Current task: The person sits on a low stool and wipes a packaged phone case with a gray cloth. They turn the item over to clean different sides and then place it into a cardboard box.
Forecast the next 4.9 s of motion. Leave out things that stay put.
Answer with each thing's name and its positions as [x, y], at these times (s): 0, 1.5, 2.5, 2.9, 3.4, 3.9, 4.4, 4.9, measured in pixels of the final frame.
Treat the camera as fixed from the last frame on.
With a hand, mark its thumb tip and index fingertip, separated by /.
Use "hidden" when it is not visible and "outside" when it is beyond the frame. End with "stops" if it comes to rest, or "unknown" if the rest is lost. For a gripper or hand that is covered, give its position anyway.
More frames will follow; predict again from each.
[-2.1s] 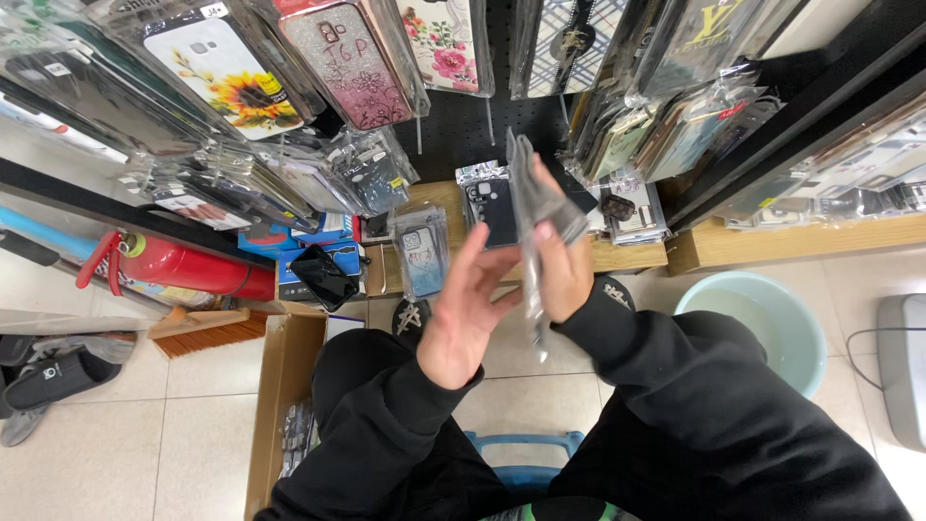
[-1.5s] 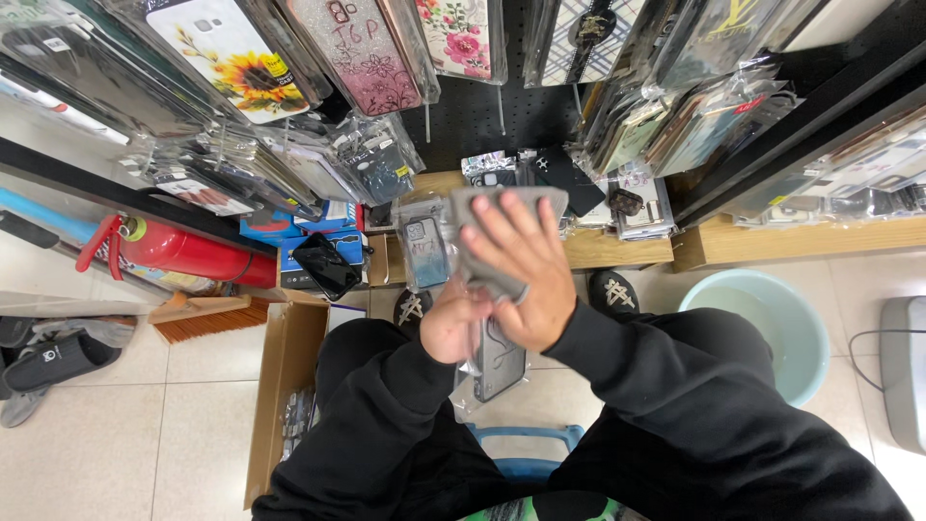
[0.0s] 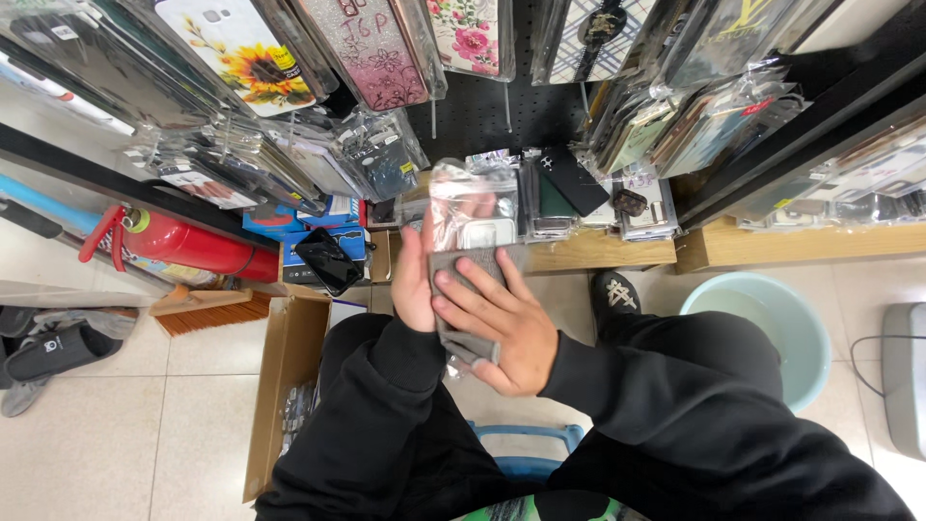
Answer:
clear phone case in plastic bag: [475, 246] [489, 253] [455, 249] [470, 247] [492, 263] [500, 290] [487, 303] [496, 297]
gray cloth: [475, 297] [513, 254] [508, 252] [504, 245] [563, 215] [536, 231] [509, 260] [519, 235]
left hand: [410, 224]/[453, 190] [416, 242]/[442, 217] [415, 234]/[433, 177] [465, 273]/[479, 222] [439, 252]/[473, 204] [495, 288]/[510, 201] [480, 333]/[511, 268] [498, 318]/[510, 247]
right hand: [463, 365]/[432, 303] [518, 270]/[487, 235] [502, 270]/[488, 301] [490, 265]/[493, 207] [589, 155]/[577, 153] [523, 278]/[480, 225] [481, 352]/[443, 286] [513, 244]/[502, 196]

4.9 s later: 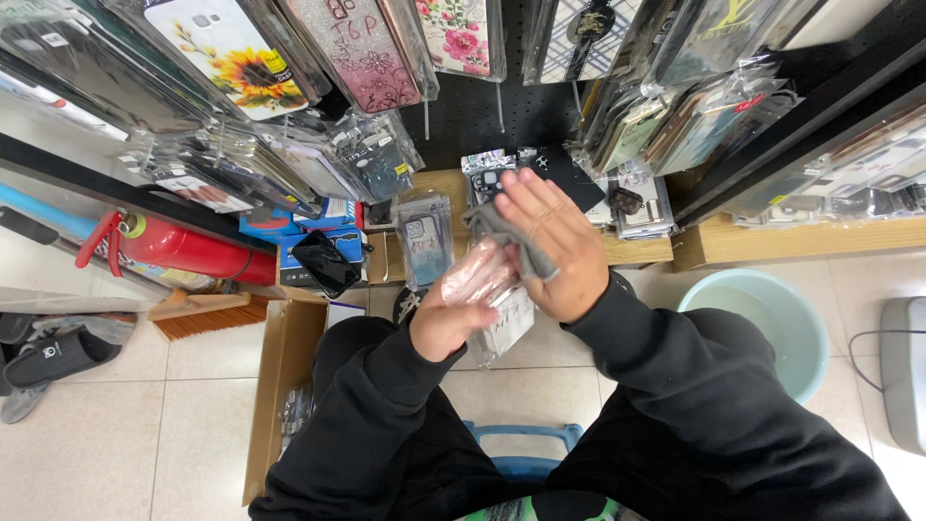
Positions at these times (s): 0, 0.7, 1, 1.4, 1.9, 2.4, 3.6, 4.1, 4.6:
clear phone case in plastic bag: [492, 297] [485, 261] [499, 289] [509, 280] [489, 305] [486, 313] [482, 275] [482, 281] [497, 284]
gray cloth: [514, 234] [485, 268] [513, 219] [561, 194] [495, 240] [488, 252] [508, 225] [501, 257] [535, 205]
left hand: [494, 318]/[505, 247] [433, 243]/[472, 210] [468, 278]/[512, 237] [438, 255]/[484, 201] [385, 259]/[480, 222] [392, 259]/[472, 226] [444, 266]/[474, 209] [430, 245]/[480, 216] [432, 246]/[491, 211]
right hand: [508, 244]/[495, 196] [461, 320]/[448, 242] [511, 229]/[501, 174] [570, 197]/[541, 160] [478, 291]/[454, 228] [464, 313]/[432, 253] [500, 239]/[503, 185] [475, 319]/[460, 250] [537, 195]/[525, 211]

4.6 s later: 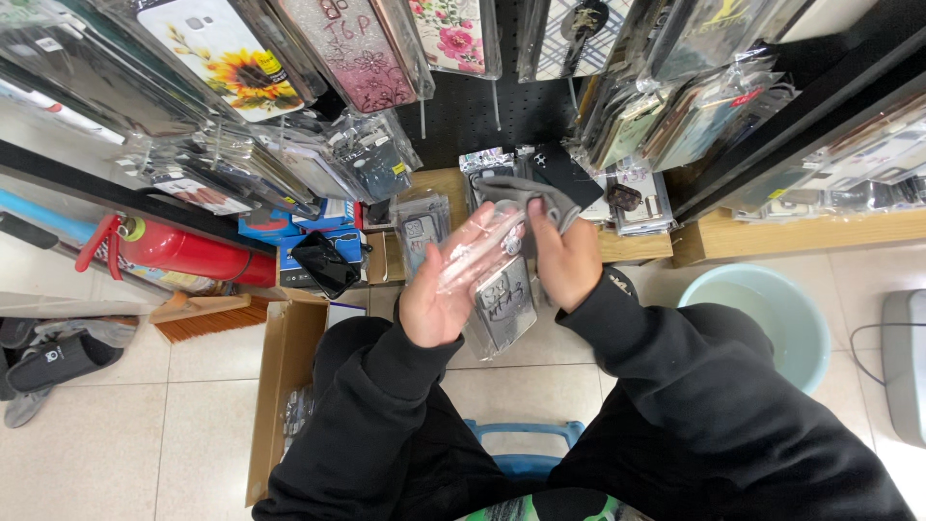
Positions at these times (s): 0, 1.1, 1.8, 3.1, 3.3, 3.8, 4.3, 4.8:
clear phone case in plastic bag: [495, 282] [497, 297] [495, 223] [415, 173] [510, 194] [416, 170] [370, 168] [451, 176]
gray cloth: [532, 203] [504, 210] [503, 216] [549, 213] [529, 179] [467, 265] [518, 266] [523, 231]
left hand: [430, 245]/[488, 209] [474, 258]/[490, 239] [438, 224]/[494, 201] [424, 221]/[410, 173] [501, 244]/[498, 192] [397, 223]/[402, 165] [383, 218]/[354, 160] [470, 240]/[456, 182]
right hand: [534, 193]/[523, 209] [484, 288]/[460, 210] [486, 263]/[469, 205] [578, 186]/[570, 186] [531, 259]/[494, 169] [464, 329]/[436, 270] [539, 231]/[531, 237] [511, 218]/[496, 181]

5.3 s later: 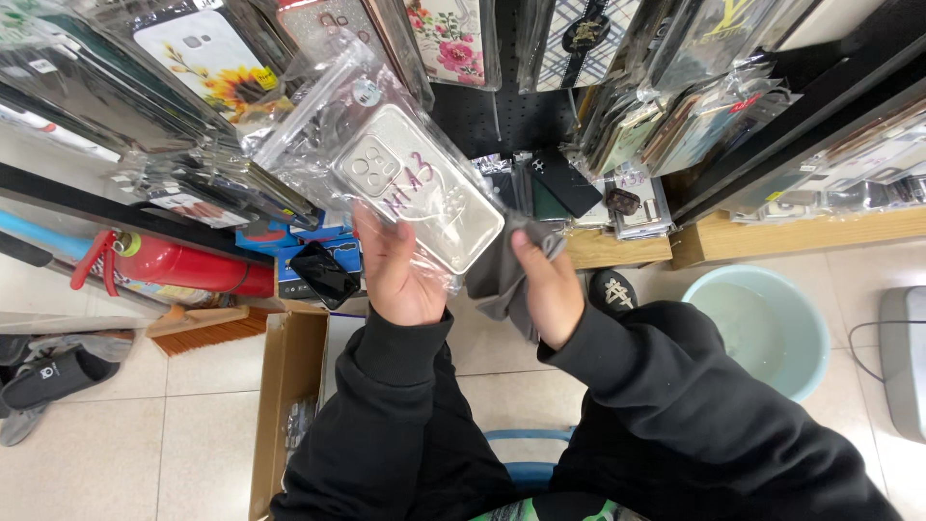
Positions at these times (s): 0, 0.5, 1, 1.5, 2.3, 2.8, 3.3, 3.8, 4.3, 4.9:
clear phone case in plastic bag: [391, 174] [428, 181] [425, 191] [399, 199] [417, 211] [500, 238] [495, 247] [477, 219] [514, 257] [487, 227]
gray cloth: [509, 275] [571, 201] [544, 250] [510, 282] [478, 295] [521, 239] [591, 203] [504, 277] [586, 205] [492, 285]
left hand: [407, 226]/[363, 180] [477, 220]/[467, 198] [477, 221]/[464, 199] [452, 233]/[445, 219] [395, 220]/[437, 184] [475, 261]/[515, 236] [500, 283]/[501, 234] [482, 258]/[511, 213] [492, 285]/[499, 219] [449, 267]/[458, 219]
right hand: [512, 227]/[505, 213] [605, 176]/[582, 157] [546, 232]/[540, 187] [507, 260]/[490, 269] [473, 379]/[441, 318] [494, 309]/[475, 233] [619, 184]/[581, 141] [475, 342]/[459, 272] [606, 180]/[573, 140] [469, 352]/[449, 272]

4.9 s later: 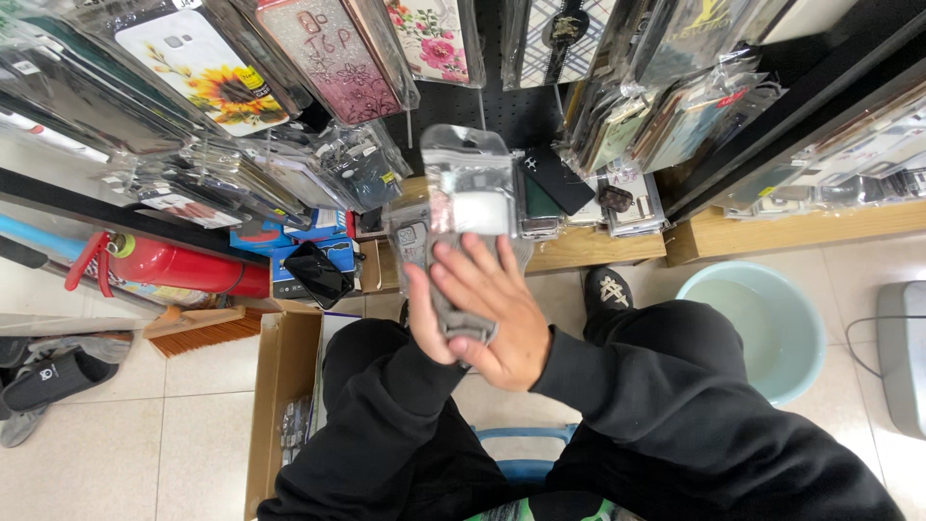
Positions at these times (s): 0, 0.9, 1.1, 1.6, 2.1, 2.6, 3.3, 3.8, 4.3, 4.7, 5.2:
clear phone case in plastic bag: [472, 224] [456, 229] [397, 214] [449, 232] [442, 212] [462, 235] [385, 203] [455, 216] [436, 210] [467, 216] [482, 243]
gray cloth: [475, 282] [551, 207] [458, 321] [492, 271] [493, 255] [502, 240] [506, 294] [467, 283] [452, 315] [475, 279] [506, 263]
left hand: [433, 265]/[444, 216] [449, 276]/[428, 171] [406, 269]/[396, 188] [434, 289]/[438, 199] [470, 279]/[456, 199] [479, 294]/[476, 205] [378, 242]/[338, 166] [417, 260]/[429, 208] [350, 248]/[390, 184] [401, 247]/[456, 217] [486, 306]/[498, 230]
right hand: [452, 349]/[432, 270] [572, 247]/[544, 178] [453, 372]/[429, 312] [490, 289]/[478, 229] [507, 316]/[463, 246] [482, 278]/[491, 210] [532, 266]/[529, 272] [454, 352]/[425, 284] [448, 390]/[414, 331] [467, 336]/[437, 272] [509, 335]/[459, 285]

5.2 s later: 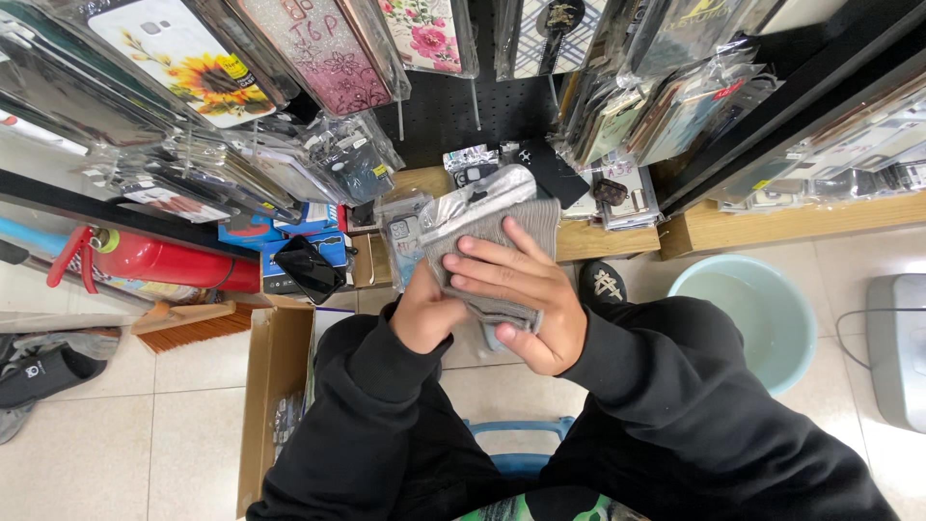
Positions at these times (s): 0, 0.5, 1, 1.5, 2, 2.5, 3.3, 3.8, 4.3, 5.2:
clear phone case in plastic bag: [475, 239] [471, 265] [490, 285] [482, 270] [480, 265] [488, 291] [449, 231] [489, 275] [480, 299] [480, 276]
gray cloth: [499, 260] [490, 254] [511, 242] [517, 231] [488, 272] [513, 238] [464, 275] [533, 223] [506, 242] [518, 225]
left hand: [479, 303]/[492, 225] [481, 328]/[497, 244] [488, 311]/[477, 239] [487, 274]/[451, 201] [391, 264]/[469, 225] [428, 302]/[473, 215] [420, 254]/[449, 222] [464, 287]/[491, 222] [427, 306]/[473, 221] [447, 270]/[472, 209]
right hand: [502, 334]/[452, 283] [488, 314]/[455, 266] [523, 271]/[489, 233] [535, 285]/[485, 228] [472, 342]/[434, 302] [528, 270]/[493, 246] [454, 332]/[435, 257] [553, 192]/[515, 201] [509, 297]/[462, 252] [526, 202]/[506, 174]

